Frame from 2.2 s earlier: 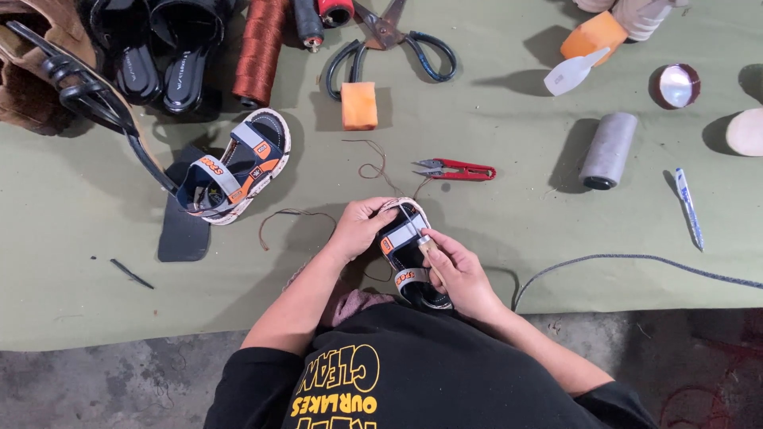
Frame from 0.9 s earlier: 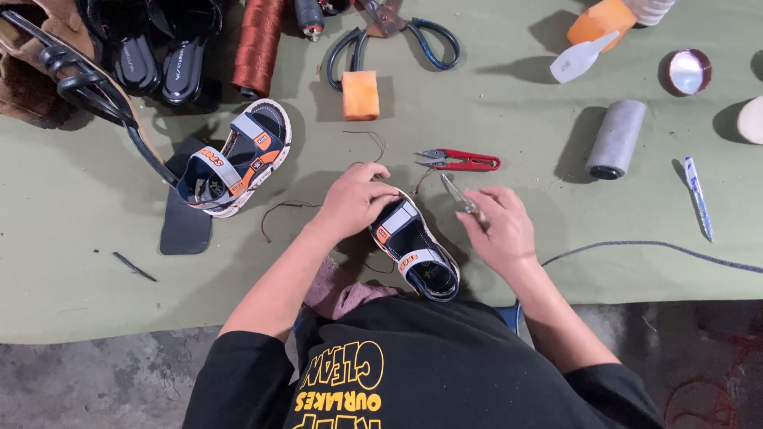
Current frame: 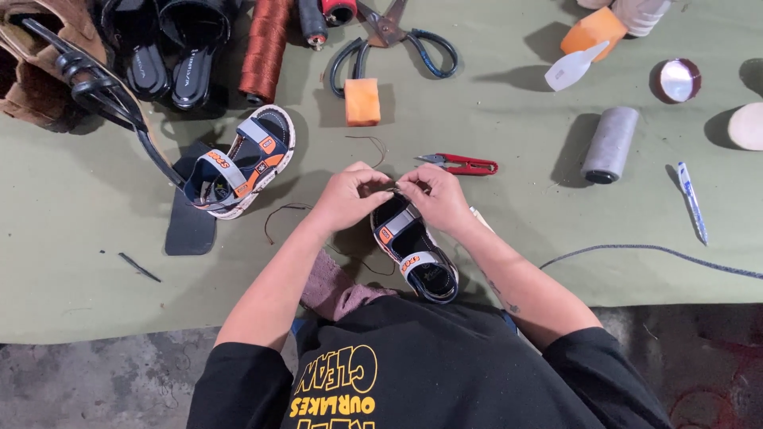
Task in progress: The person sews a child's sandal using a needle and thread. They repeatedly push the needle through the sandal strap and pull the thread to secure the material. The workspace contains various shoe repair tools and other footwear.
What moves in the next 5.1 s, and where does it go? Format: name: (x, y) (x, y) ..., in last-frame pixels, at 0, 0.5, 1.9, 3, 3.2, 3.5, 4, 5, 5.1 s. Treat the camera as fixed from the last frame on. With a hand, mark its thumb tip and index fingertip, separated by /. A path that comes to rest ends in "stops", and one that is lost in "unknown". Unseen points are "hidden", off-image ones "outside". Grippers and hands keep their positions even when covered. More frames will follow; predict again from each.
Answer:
brown sewing thread: (393, 186) (398, 190) (397, 184) (403, 189) (410, 187) (410, 185) (404, 188) stops
left hand: (387, 197)/(387, 183) (394, 199)/(398, 189) (380, 173)/(382, 178) (387, 198)/(382, 200) (398, 201)/(393, 207) (397, 197)/(392, 199) (387, 194)/(390, 193) (382, 187)/(383, 185) (381, 195)/(384, 192)
right hand: (402, 183)/(401, 183) (408, 196)/(406, 201) (419, 186)/(417, 193) (420, 182)/(418, 190) (420, 181)/(419, 189) (419, 182)/(418, 188) (428, 177)/(424, 182) stops

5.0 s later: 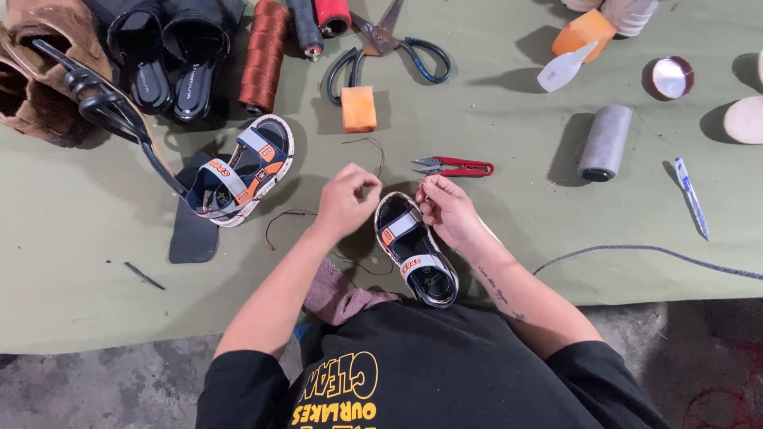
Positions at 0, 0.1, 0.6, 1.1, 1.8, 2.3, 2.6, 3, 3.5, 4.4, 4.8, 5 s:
brown sewing thread: (397, 188) (399, 191) (400, 190) (404, 192) (391, 193) (399, 194) (402, 195) (404, 195) (404, 193) (391, 193) (385, 197) (378, 194)
left hand: (379, 191)/(380, 188) (379, 199)/(382, 195) (391, 197)/(380, 197) (397, 200)/(390, 199) (367, 187)/(371, 190) (383, 200)/(372, 189) (394, 217)/(386, 196) (394, 201)/(394, 198) (380, 198)/(385, 198) (379, 194)/(381, 204) (376, 190)/(377, 202) (372, 188)/(374, 198)
right hand: (426, 182)/(422, 185) (425, 183)/(421, 187) (424, 184)/(420, 187) (422, 181)/(418, 189) (423, 187)/(421, 195) (428, 188)/(424, 194) (427, 189)/(424, 194) (425, 192)/(423, 198) (423, 182)/(420, 189) (403, 194)/(403, 206) (392, 215)/(405, 221) (395, 201)/(380, 199)

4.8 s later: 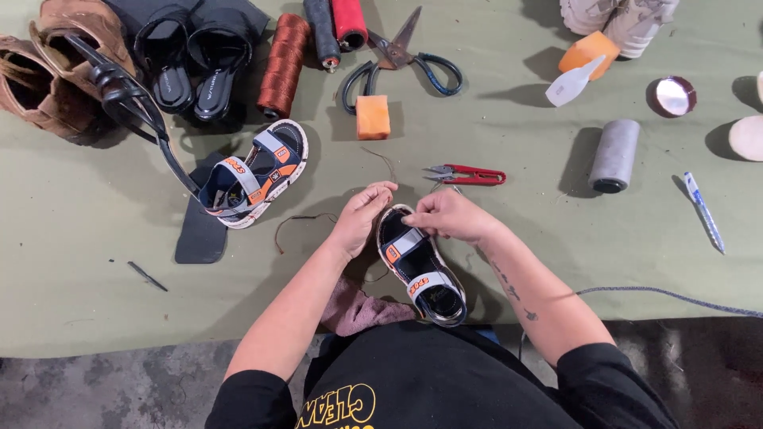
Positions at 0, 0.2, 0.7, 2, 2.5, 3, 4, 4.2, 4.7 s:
brown sewing thread: (398, 201) (391, 198) (387, 202) (426, 193) (404, 201) (406, 197) (397, 204) (387, 199) (364, 174)
left hand: (389, 194)/(389, 207) (385, 192)/(387, 202) (384, 197)/(387, 204) (400, 212)/(406, 199) (394, 209)/(400, 198) (384, 194)/(385, 201) (389, 204)/(386, 195) (385, 199)/(386, 196) (341, 99)/(355, 104)
right hand: (405, 219)/(418, 226) (408, 205)/(393, 203) (383, 218)/(376, 215) (491, 160)/(538, 115) (410, 212)/(421, 202) (475, 180)/(467, 190) (495, 244)/(497, 251) (427, 241)/(437, 215) (422, 262)/(438, 271)

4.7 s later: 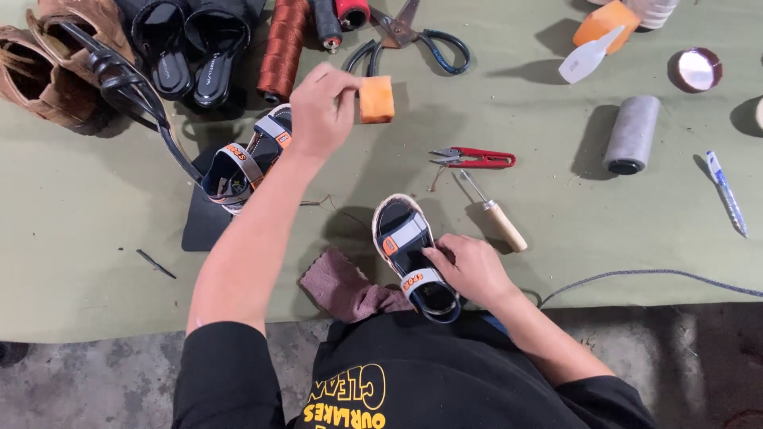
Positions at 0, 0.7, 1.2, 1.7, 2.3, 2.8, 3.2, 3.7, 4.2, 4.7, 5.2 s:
child's sandal with grey and orange straps: (415, 257) (412, 256) (414, 248) (414, 248) (414, 248) (414, 248) (446, 255) (414, 239) (410, 230) (415, 241) (403, 224)
sewing awl with wooden handle: (495, 212) (495, 212) (495, 212) (495, 212) (495, 212) (495, 212) (495, 212) (495, 212) (465, 216) (432, 212) (413, 207)
brown sewing thread: (367, 161) (393, 182) (402, 191) (401, 185) (403, 159) (393, 171) (409, 202) (375, 181) (376, 166) (368, 164) (368, 164)
left hand: (342, 83)/(356, 87) (401, 182)/(398, 194) (406, 181)/(407, 189) (404, 179)/(393, 187) (398, 161)/(391, 173) (386, 172)/(388, 177) (412, 205)/(410, 216) (374, 184)/(379, 185) (380, 172)/(380, 175) (394, 193)/(397, 177) (374, 176)/(380, 171)
right hand: (428, 249)/(445, 259) (432, 241)/(435, 250) (410, 258)/(415, 265) (403, 256)/(409, 266) (427, 220)/(428, 225) (433, 226)/(432, 229) (453, 234)/(452, 238) (449, 218)/(460, 195) (466, 227)/(464, 202) (425, 220)/(428, 195) (418, 213)/(409, 194)

